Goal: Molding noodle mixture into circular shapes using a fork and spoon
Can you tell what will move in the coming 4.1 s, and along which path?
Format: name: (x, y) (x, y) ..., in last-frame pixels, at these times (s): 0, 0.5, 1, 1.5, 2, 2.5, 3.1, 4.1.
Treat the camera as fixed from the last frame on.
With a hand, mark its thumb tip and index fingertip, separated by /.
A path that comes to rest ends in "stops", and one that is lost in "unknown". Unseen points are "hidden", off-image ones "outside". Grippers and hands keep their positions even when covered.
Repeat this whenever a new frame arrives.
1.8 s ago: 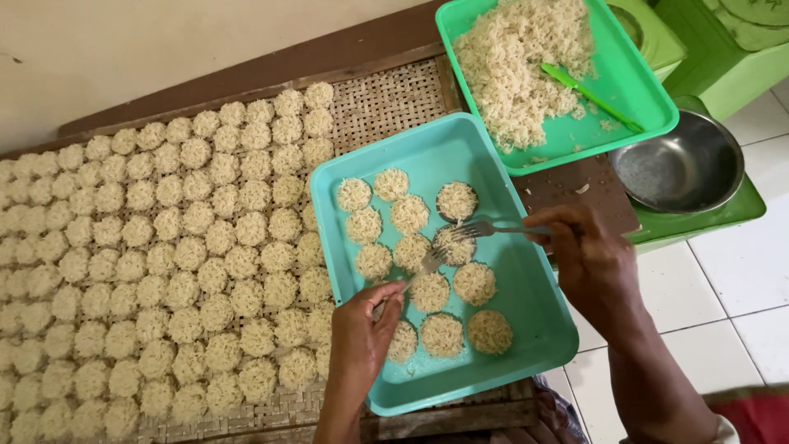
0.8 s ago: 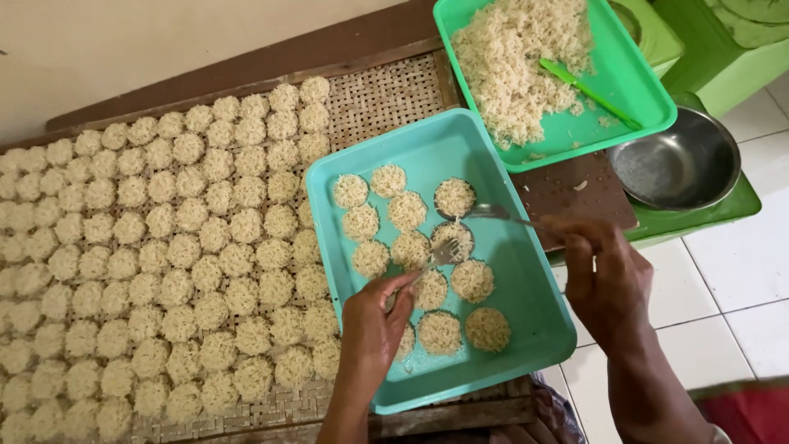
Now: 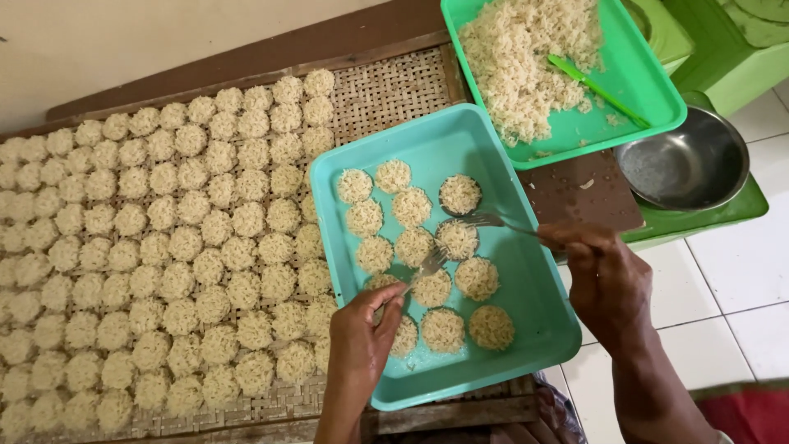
metal fork: (413, 280) (421, 260) (419, 277) (403, 270) (410, 274) (423, 261) (400, 265) (397, 269)
metal fork: (512, 227) (506, 228) (511, 238) (525, 233) (495, 230) (519, 233) (504, 230) (488, 253)
left hand: (402, 308)/(400, 287) (407, 288)/(411, 268) (406, 307)/(409, 291) (388, 302)/(388, 283) (400, 299)/(399, 282) (412, 288)/(414, 272) (387, 294)/(386, 274) (385, 301)/(384, 278)
right hand: (572, 239)/(568, 239) (541, 244)/(536, 233) (567, 248)/(558, 248) (576, 243)/(570, 237) (533, 247)/(533, 239) (570, 247)/(569, 246) (543, 248)/(539, 243) (525, 272)/(521, 265)

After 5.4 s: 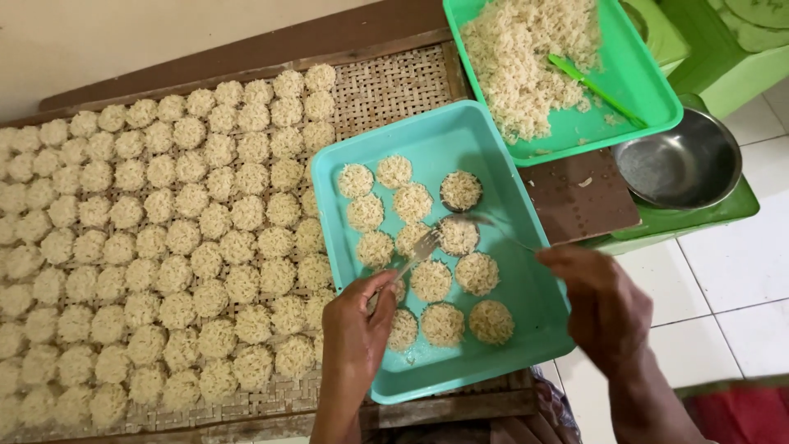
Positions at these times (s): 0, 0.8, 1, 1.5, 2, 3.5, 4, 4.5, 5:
metal fork: (407, 265) (384, 247) (388, 247) (386, 250) (389, 247) (395, 234) (409, 235) (417, 239) (423, 239)
metal fork: (512, 237) (361, 286) (360, 279) (358, 280) (362, 278) (366, 263) (381, 260) (387, 264) (391, 265)
dark ring mold: (457, 234) (457, 234) (457, 234) (456, 233) (459, 230) (434, 152) stops
green plastic spatula: (595, 90) (595, 90) (595, 90) (595, 90) (595, 90) (595, 90) (595, 90) (595, 90) (607, 79)
left hand: (394, 295)/(394, 274) (356, 278)/(370, 269) (364, 278)/(374, 268) (361, 279)/(372, 269) (366, 279)/(375, 268) (369, 263)/(381, 260) (386, 260)/(398, 254) (393, 263)/(403, 257) (397, 264)/(408, 257)
right hand: (555, 269)/(558, 265) (511, 245)/(517, 234) (493, 224)/(475, 216) (455, 217)/(446, 209) (470, 210)/(456, 206) (669, 120)/(690, 124) (673, 176)/(669, 167) (788, 155)/(779, 142) (640, 117)/(641, 116)

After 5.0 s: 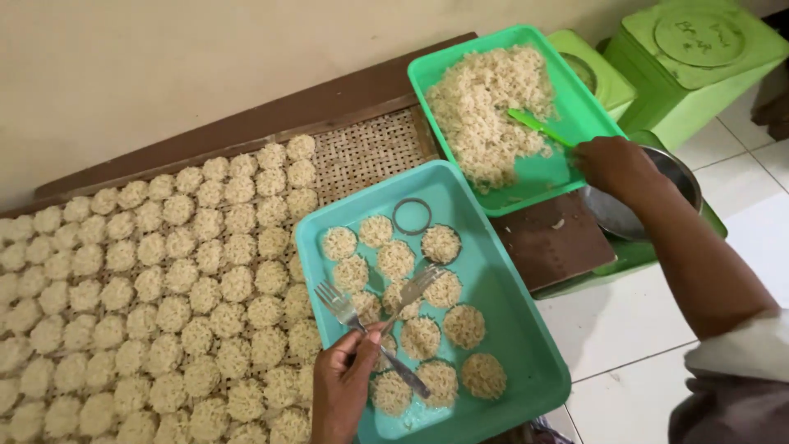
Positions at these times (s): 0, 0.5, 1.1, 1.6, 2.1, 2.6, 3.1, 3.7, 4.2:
green plastic spatula: (551, 134) (548, 120) (537, 130) (539, 131) (535, 126) (543, 130) stops
right hand: (586, 165)/(588, 163) (517, 155)/(524, 138) (548, 148)/(554, 144) (575, 145)/(566, 142) (557, 150)/(541, 143) (540, 148)/(558, 135) (538, 160)/(556, 144) (542, 190)/(525, 142) (527, 167)/(533, 150)

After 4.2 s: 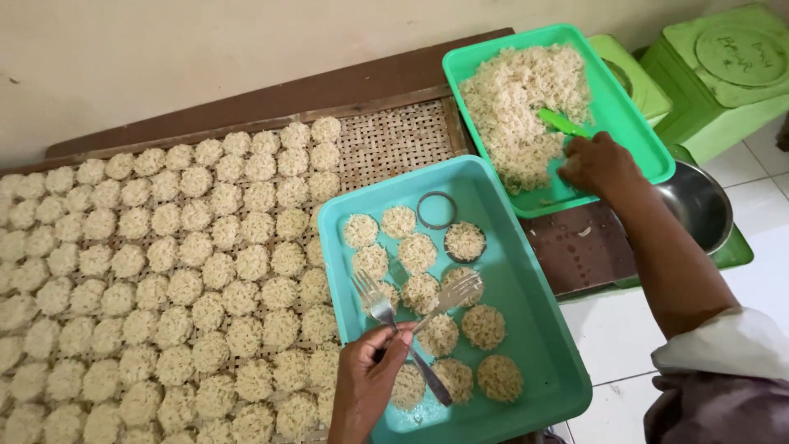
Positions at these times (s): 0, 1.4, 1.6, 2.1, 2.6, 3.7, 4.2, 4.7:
metal fork: (434, 313) (376, 304) (375, 303) (373, 295) (420, 215) (438, 225) (422, 226) (433, 223)
metal fork: (401, 337) (349, 339) (348, 338) (349, 331) (400, 254) (512, 193) (501, 189) (498, 192)
small clump of noodle mixture: (572, 170) (438, 191) (432, 202) (433, 201) (444, 203) stops
left hand: (408, 338)/(418, 328) (353, 339)/(363, 326) (348, 338)/(361, 327) (350, 331)/(362, 317) (400, 256)/(406, 243) (424, 244)/(429, 233) (410, 244)/(415, 234) (425, 239)/(431, 231)
right hand: (564, 170)/(572, 154) (443, 206)/(434, 190) (436, 206)/(423, 191) (442, 188)/(450, 190) (453, 294)/(442, 270) (530, 189)/(522, 185) (512, 185)/(507, 180) (508, 189)/(499, 186)

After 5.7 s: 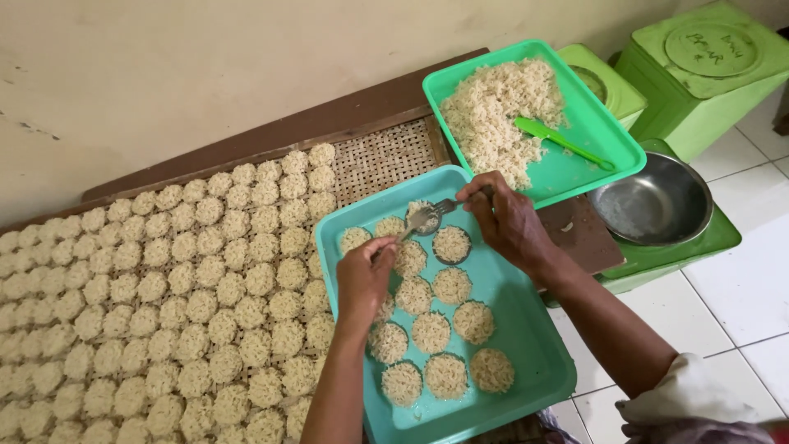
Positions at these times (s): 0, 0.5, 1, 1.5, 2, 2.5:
metal fork: (402, 236) (395, 241) (402, 238) (402, 235) (406, 231) (383, 230)
left hand: (391, 252)/(398, 245) (385, 257)/(390, 250) (394, 249)/(404, 243) (393, 247)/(401, 239) (396, 246)/(403, 237) (373, 246)/(380, 234)
right hand: (473, 195)/(465, 192) (481, 190)/(471, 187) (465, 203)/(451, 200) (470, 196)/(458, 194) stops

